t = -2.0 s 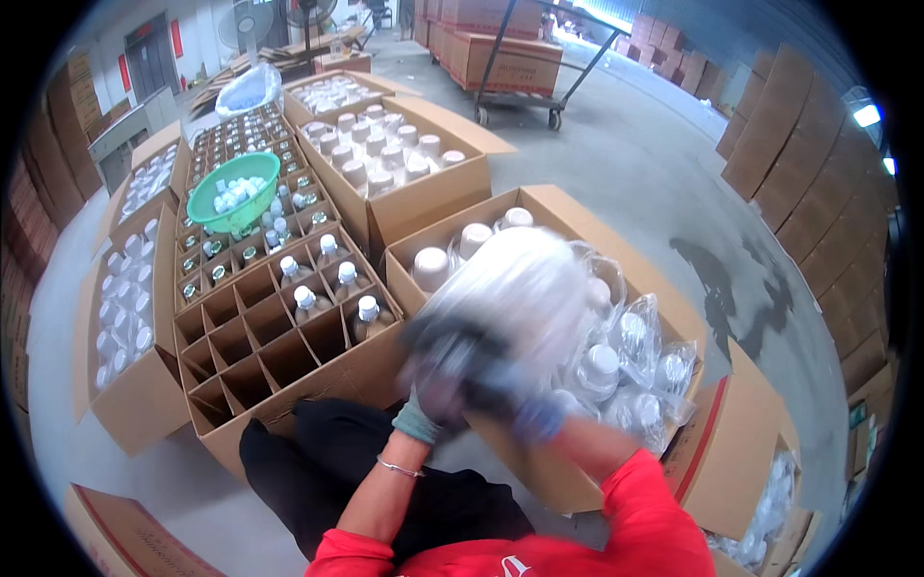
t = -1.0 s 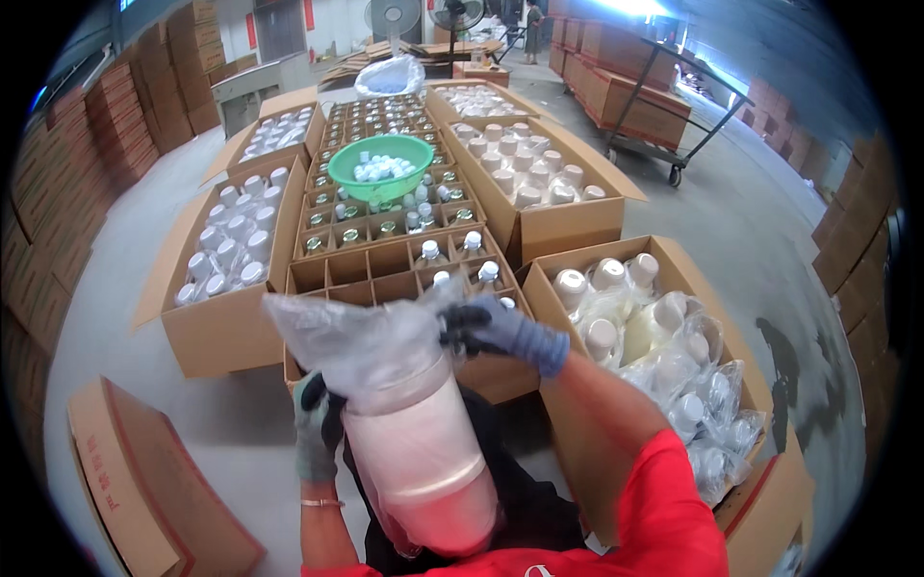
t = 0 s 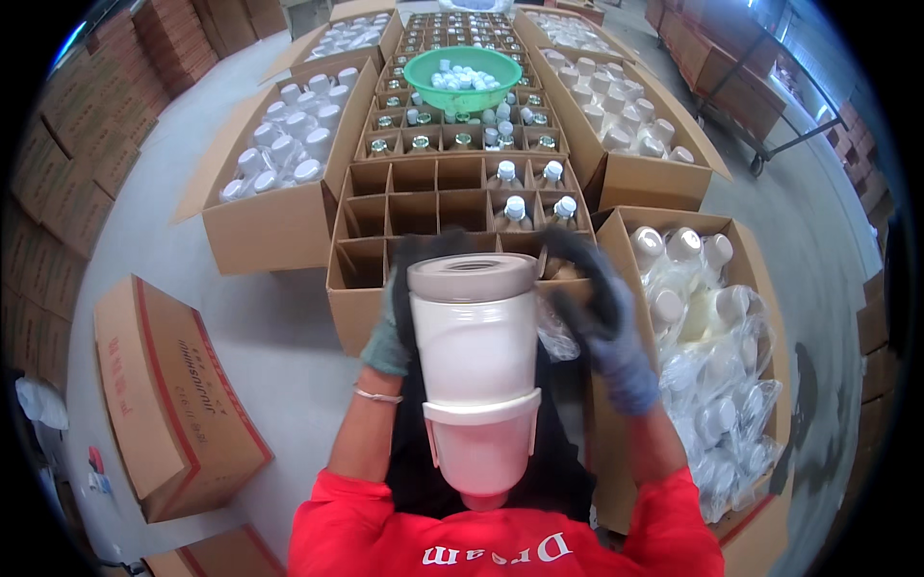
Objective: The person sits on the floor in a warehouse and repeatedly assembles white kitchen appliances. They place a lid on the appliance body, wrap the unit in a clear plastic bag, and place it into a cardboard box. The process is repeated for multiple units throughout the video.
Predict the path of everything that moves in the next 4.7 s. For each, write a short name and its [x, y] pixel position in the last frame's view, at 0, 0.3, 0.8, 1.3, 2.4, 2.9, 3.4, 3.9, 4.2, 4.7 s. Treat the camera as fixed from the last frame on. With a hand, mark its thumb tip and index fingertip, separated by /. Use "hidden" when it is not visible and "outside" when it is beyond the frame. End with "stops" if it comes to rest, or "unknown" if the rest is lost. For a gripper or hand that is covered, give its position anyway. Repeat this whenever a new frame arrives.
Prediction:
white thermos jug body: [476, 382] [479, 389] [487, 377] [487, 377] [487, 377] [487, 377] [487, 377] [482, 401] stops
beige round screw lid: [471, 273] [471, 279] [475, 273] [477, 221] [478, 226] [495, 234] [469, 200] [361, 270] [371, 314] [399, 235]
silver glass thermos liner: [579, 259] [579, 259] [579, 259] [579, 259] [579, 259] [566, 265] [554, 193] [482, 226] [467, 287] [470, 309]
left hand: [411, 251]/[443, 239] [407, 274]/[426, 258] [390, 291]/[386, 256] [456, 228]/[450, 205] [481, 233]/[456, 217] [474, 262]/[460, 239] [549, 238]/[550, 213] [447, 298]/[448, 273] [448, 354]/[442, 316] [382, 257]/[364, 230]
right hand: [554, 297]/[557, 241] [506, 281]/[497, 272] [548, 262]/[545, 240] [511, 213]/[508, 193] [487, 250]/[492, 218] [561, 270]/[570, 244] [543, 241]/[525, 202] [500, 239]/[524, 162] [496, 287]/[478, 246] [485, 287]/[475, 272]

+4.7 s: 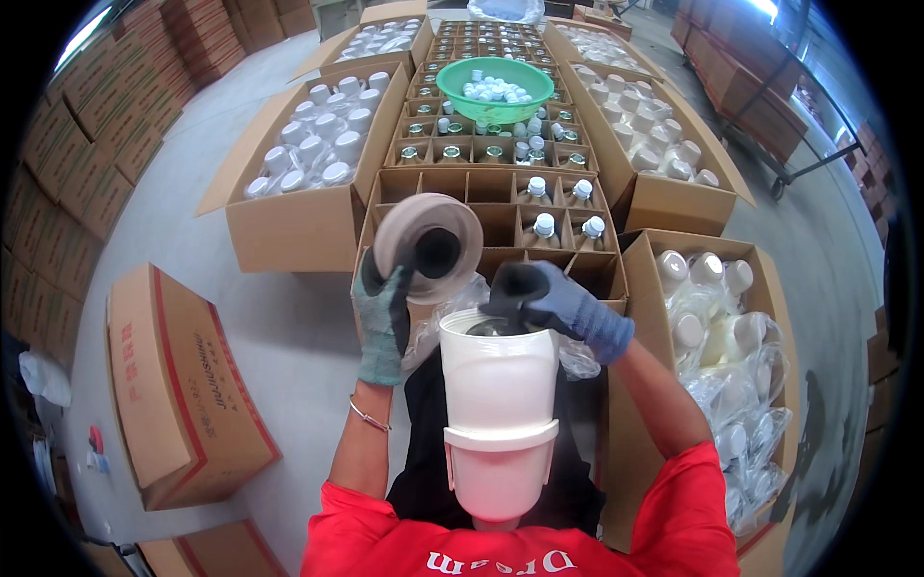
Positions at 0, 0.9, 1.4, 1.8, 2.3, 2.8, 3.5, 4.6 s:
white thermos jug body: [500, 421] [501, 419] [548, 437] [516, 426] [512, 433] [512, 421] [513, 427] [516, 444]
beige round screw lid: [429, 248] [503, 329] [595, 348] [534, 327] [530, 331] [504, 309] [505, 311] [531, 346]
left hand: [411, 269]/[393, 241] [454, 305]/[485, 287] [530, 504]/[535, 451] [541, 500]/[546, 451] [487, 488]/[504, 441] [564, 489]/[570, 438] [593, 499]/[584, 431] [494, 488]/[522, 460]
right hand: [512, 305]/[503, 289] [551, 372]/[538, 323] [586, 380]/[607, 347] [559, 345]/[568, 318] [564, 357]/[552, 320] [525, 324]/[532, 286] [524, 326]/[529, 292] [564, 353]/[545, 319]

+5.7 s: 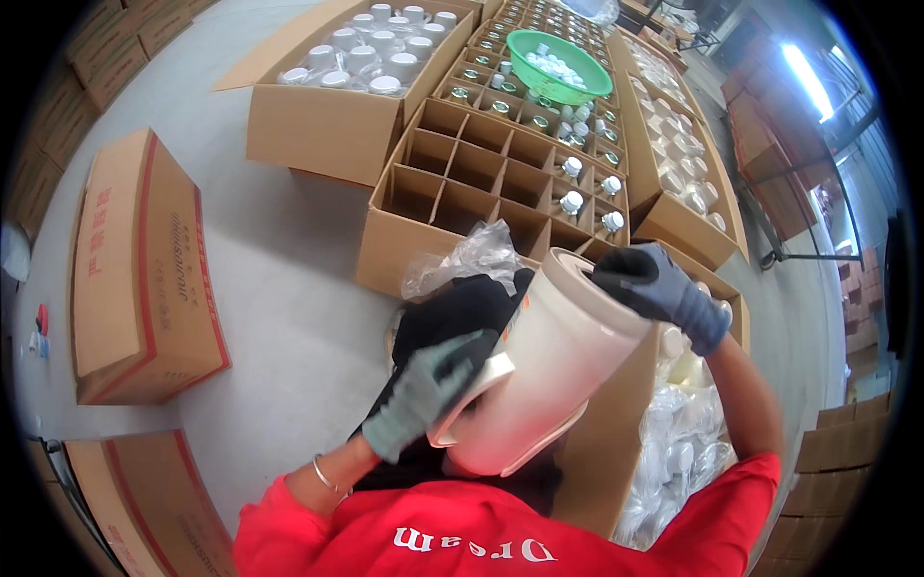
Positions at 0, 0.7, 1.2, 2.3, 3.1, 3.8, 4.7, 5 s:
white thermos jug body: [537, 372] [541, 359] [508, 375] [702, 382] hidden hidden [628, 371] [517, 324]
clear plastic bag: [465, 260] [561, 236] [519, 325] [708, 381] hidden hidden hidden hidden
beige round screw lid: [592, 290] [579, 267] [553, 269] hidden hidden hidden hidden hidden
clear plastic bag: hidden hidden hidden hidden hidden hidden [630, 359] [550, 269]
left hand: [476, 370]/[482, 326] [510, 253]/[520, 229] [373, 379]/[383, 356] [707, 399]/[709, 405] [708, 509]/[749, 456] [636, 434]/[679, 347] [642, 362]/[658, 373] [530, 355]/[538, 349]
right hand: [599, 285]/[600, 280] [650, 314]/[645, 301] [522, 516]/[520, 494] [732, 366]/[731, 355] [794, 510]/[847, 467] [702, 351]/[728, 320] [576, 457]/[572, 422] [687, 359]/[700, 313]

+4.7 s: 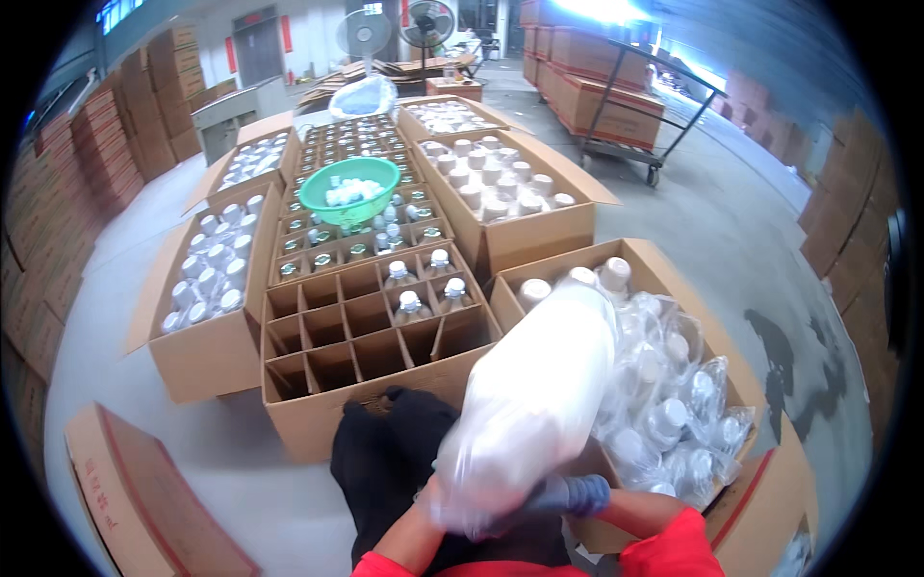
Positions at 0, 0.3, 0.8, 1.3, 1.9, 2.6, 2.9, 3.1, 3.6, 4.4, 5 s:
white thermos jug body: [527, 404] [414, 430] [399, 469] [409, 463] [415, 469] [422, 476] [426, 464] [426, 464] [426, 464] [404, 453] [411, 474]
silver glass thermos liner: [410, 309] [410, 309] [410, 309] [410, 309] [410, 309] [410, 309] [410, 309] [410, 309] [404, 315] [339, 288] [362, 377]
clear plastic bag: [531, 389] [415, 371] [360, 343] [471, 365] [481, 395] [519, 468] stops
beige round screw lid: hidden hidden [360, 397] [369, 376] [371, 368] [373, 366] [373, 331] [352, 321] [334, 335] [283, 322] [290, 410]
left hand: [505, 401]/[535, 395] [410, 455]/[423, 444] [292, 297]/[295, 282] [314, 370]/[348, 372] [312, 367]/[335, 358] [335, 373]/[341, 344] [357, 336]/[347, 312] [348, 317]/[340, 307] [330, 346]/[316, 342] [333, 309]/[362, 295] [354, 420]/[363, 397]
right hand: [497, 510]/[478, 485] [529, 375]/[522, 326] [415, 431]/[383, 347] [469, 399]/[466, 387] [407, 352]/[391, 343] [412, 362]/[397, 326] [395, 297]/[388, 289] [370, 330]/[367, 291] [397, 324]/[398, 301] [401, 337]/[366, 329] [384, 375]/[362, 347]

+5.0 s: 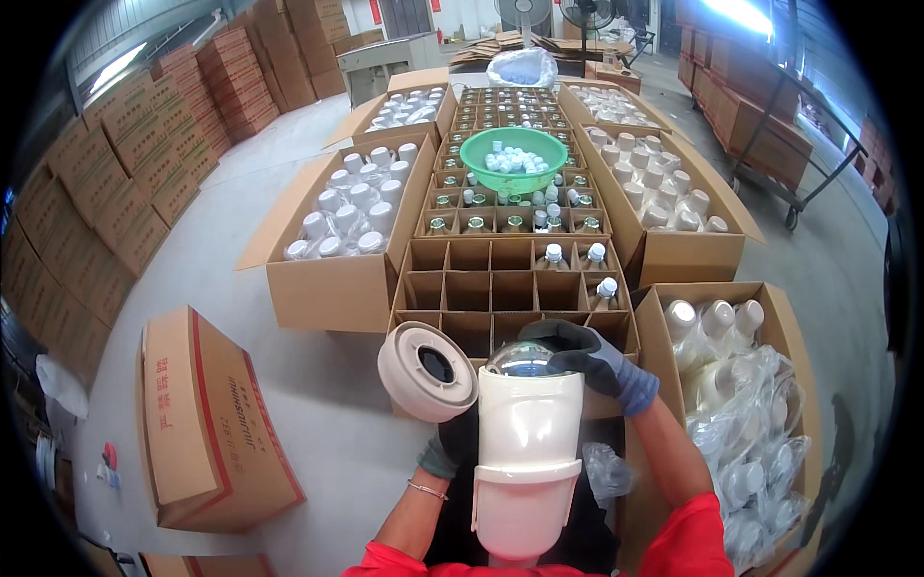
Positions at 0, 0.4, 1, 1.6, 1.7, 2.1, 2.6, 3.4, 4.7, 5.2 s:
white thermos jug body: [525, 464] [521, 458] [521, 458] [521, 457] [523, 455] [531, 491] [528, 482] [513, 476] [515, 481] [520, 474]
silver glass thermos liner: [523, 361] [521, 362] [541, 373] hidden hidden hidden hidden hidden hidden hidden
beige round screw lid: [427, 371] [422, 320] [494, 306] [538, 354] [541, 350] [552, 442] [546, 447] [503, 412] [485, 430] [510, 413]
left hand: [493, 398]/[507, 376] [417, 350]/[411, 326] [462, 328]/[443, 300] [508, 376]/[524, 353] [502, 369]/[514, 349] [492, 425]/[506, 421] [496, 502]/[486, 456] [527, 518]/[529, 472] [494, 520]/[522, 497] [530, 522]/[550, 496]
right hand: [549, 366]/[529, 329] [526, 342]/[517, 328] [515, 354]/[519, 346] [572, 349]/[533, 350] [570, 352]/[531, 351] [573, 494]/[570, 448] [546, 434]/[564, 403] [538, 394]/[533, 369] [544, 418]/[523, 371] [547, 403]/[545, 374]

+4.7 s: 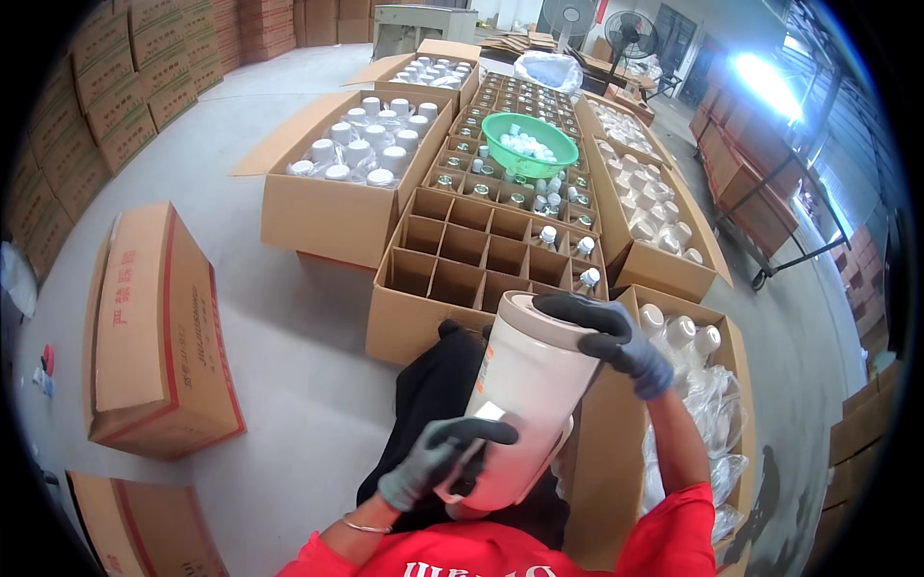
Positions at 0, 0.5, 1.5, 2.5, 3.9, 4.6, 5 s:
white thermos jug body: [523, 407] [522, 405] [527, 401] [542, 372] stops
clear plastic bag: [554, 467] [554, 467] [554, 467] [606, 276] [585, 259] [567, 285] [555, 327]
beige round screw lid: [549, 319] [553, 320] [574, 329] [581, 289] stops
left hand: [491, 451]/[516, 432] [523, 458]/[542, 434] [442, 438]/[439, 398] [510, 293]/[512, 277] [497, 269]/[503, 259] [503, 272]/[510, 263] [479, 419]/[493, 394]
right hand: [563, 343]/[544, 304] [558, 338]/[553, 317] [577, 330]/[573, 320] [630, 204]/[622, 204] [576, 258]/[582, 244] [577, 308]/[563, 305] [560, 405]/[563, 378]

